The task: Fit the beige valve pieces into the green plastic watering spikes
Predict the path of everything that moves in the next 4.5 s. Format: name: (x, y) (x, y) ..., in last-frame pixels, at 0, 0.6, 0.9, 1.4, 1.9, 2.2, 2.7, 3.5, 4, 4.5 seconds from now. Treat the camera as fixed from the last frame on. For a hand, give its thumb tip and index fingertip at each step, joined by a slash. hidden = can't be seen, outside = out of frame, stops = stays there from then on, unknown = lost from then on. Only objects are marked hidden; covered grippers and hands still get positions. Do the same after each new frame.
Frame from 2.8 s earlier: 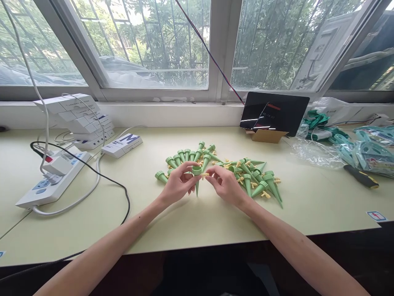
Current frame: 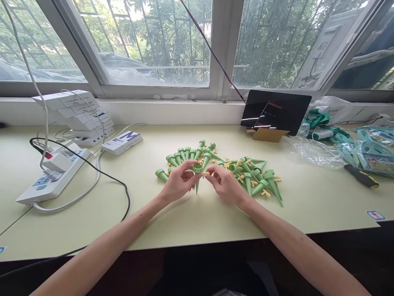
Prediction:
right hand: (206, 176)/(206, 176) (207, 176)/(206, 176) (208, 175)/(209, 182) (207, 175)/(207, 177) (208, 175)/(210, 182) (208, 175)/(209, 183) (207, 174)/(209, 183) (207, 172)/(211, 184) (207, 172)/(208, 181) (208, 173)/(211, 183)

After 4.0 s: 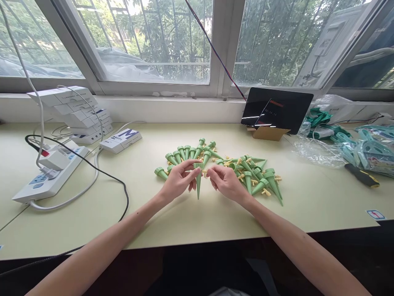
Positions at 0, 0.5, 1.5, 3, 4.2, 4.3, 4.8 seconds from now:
green plastic watering spike: (198, 178) (199, 177) (195, 179) (217, 185) stops
left hand: (202, 169)/(203, 165) (203, 175)/(203, 167) (200, 170)/(199, 167) (208, 185)/(200, 193) (209, 187)/(198, 196) stops
right hand: (207, 170)/(208, 180) (207, 171)/(211, 182) (200, 183)/(196, 163) (226, 156)/(223, 155) (234, 157)/(236, 157) (234, 159)/(236, 158) (229, 166)/(233, 160)

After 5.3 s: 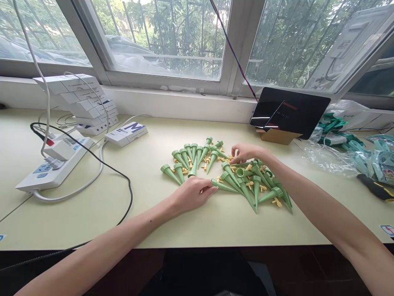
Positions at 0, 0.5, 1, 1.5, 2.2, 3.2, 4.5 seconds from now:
right hand: (230, 165)/(234, 159) (224, 159)/(227, 154) (225, 165)/(224, 152) (233, 158)/(235, 156) (242, 168)/(244, 165) (243, 169)/(246, 167) (241, 165)/(242, 164)

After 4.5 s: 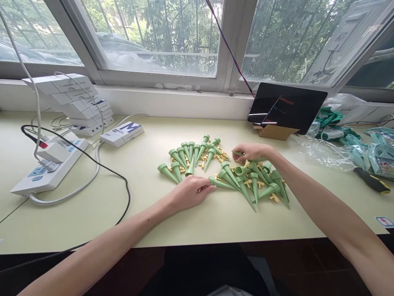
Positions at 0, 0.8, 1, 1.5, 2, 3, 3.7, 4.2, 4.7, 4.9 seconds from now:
green plastic watering spike: (240, 154) (197, 145) (194, 149) (200, 155) stops
green watering spike with beige valve: hidden hidden (263, 158) (263, 158) (263, 156) (245, 168) (246, 158) (251, 145) (263, 143) (263, 144)
left hand: (214, 187)/(203, 195) (213, 187)/(203, 196) (214, 187)/(204, 196) (212, 187)/(201, 195) (210, 185)/(208, 189) (213, 187)/(207, 193) (213, 187)/(206, 195) (212, 183)/(208, 190) (243, 163)/(246, 168) (245, 165)/(248, 172)
right hand: (239, 162)/(239, 161) (200, 151)/(199, 151) (196, 154)/(195, 155) (230, 141)/(229, 142) (258, 159)/(254, 154) (240, 178)/(238, 170) (240, 165)/(246, 164) (244, 151)/(245, 152) (254, 141)/(256, 142) (255, 142)/(256, 144)

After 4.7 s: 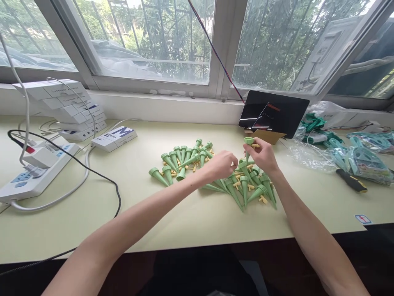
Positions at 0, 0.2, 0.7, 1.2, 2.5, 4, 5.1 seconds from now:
green watering spike with beige valve: (249, 147) (249, 148) (250, 149) (250, 149) (248, 150) (250, 154) (256, 161)
loose beige valve piece: hidden hidden hidden (238, 172) (215, 156) hidden (215, 157)
left hand: (233, 166)/(236, 172) (236, 169)/(238, 175) (234, 171)/(240, 176) (231, 173)/(236, 175) (211, 155)/(214, 156) (221, 175)/(232, 167) (212, 177)/(210, 170)
right hand: (243, 145)/(245, 146) (243, 146)/(246, 148) (244, 145)/(245, 150) (244, 146)/(245, 151) (241, 148)/(243, 150) (244, 155)/(247, 151) (249, 159)/(253, 160)

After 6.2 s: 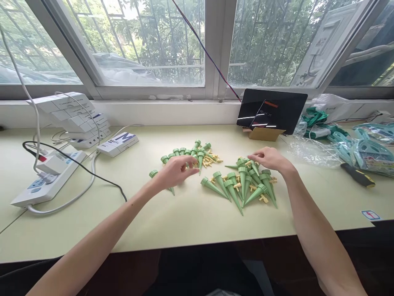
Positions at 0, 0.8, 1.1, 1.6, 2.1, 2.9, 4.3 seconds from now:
green plastic watering spike: (166, 176) (166, 176) (166, 176) (166, 177) (165, 182) (182, 177) (167, 169)
left hand: (199, 170)/(198, 167) (180, 159)/(177, 165) (174, 165)/(168, 172) (173, 169)/(167, 174) (173, 171)/(168, 175) (183, 171)/(187, 167) (179, 163)/(180, 160)
right hand: (247, 156)/(251, 161) (243, 150)/(245, 153) (184, 187)/(190, 190) (188, 195)/(193, 200) (181, 191)/(178, 182) (184, 184)/(189, 162) (196, 171)/(194, 172)

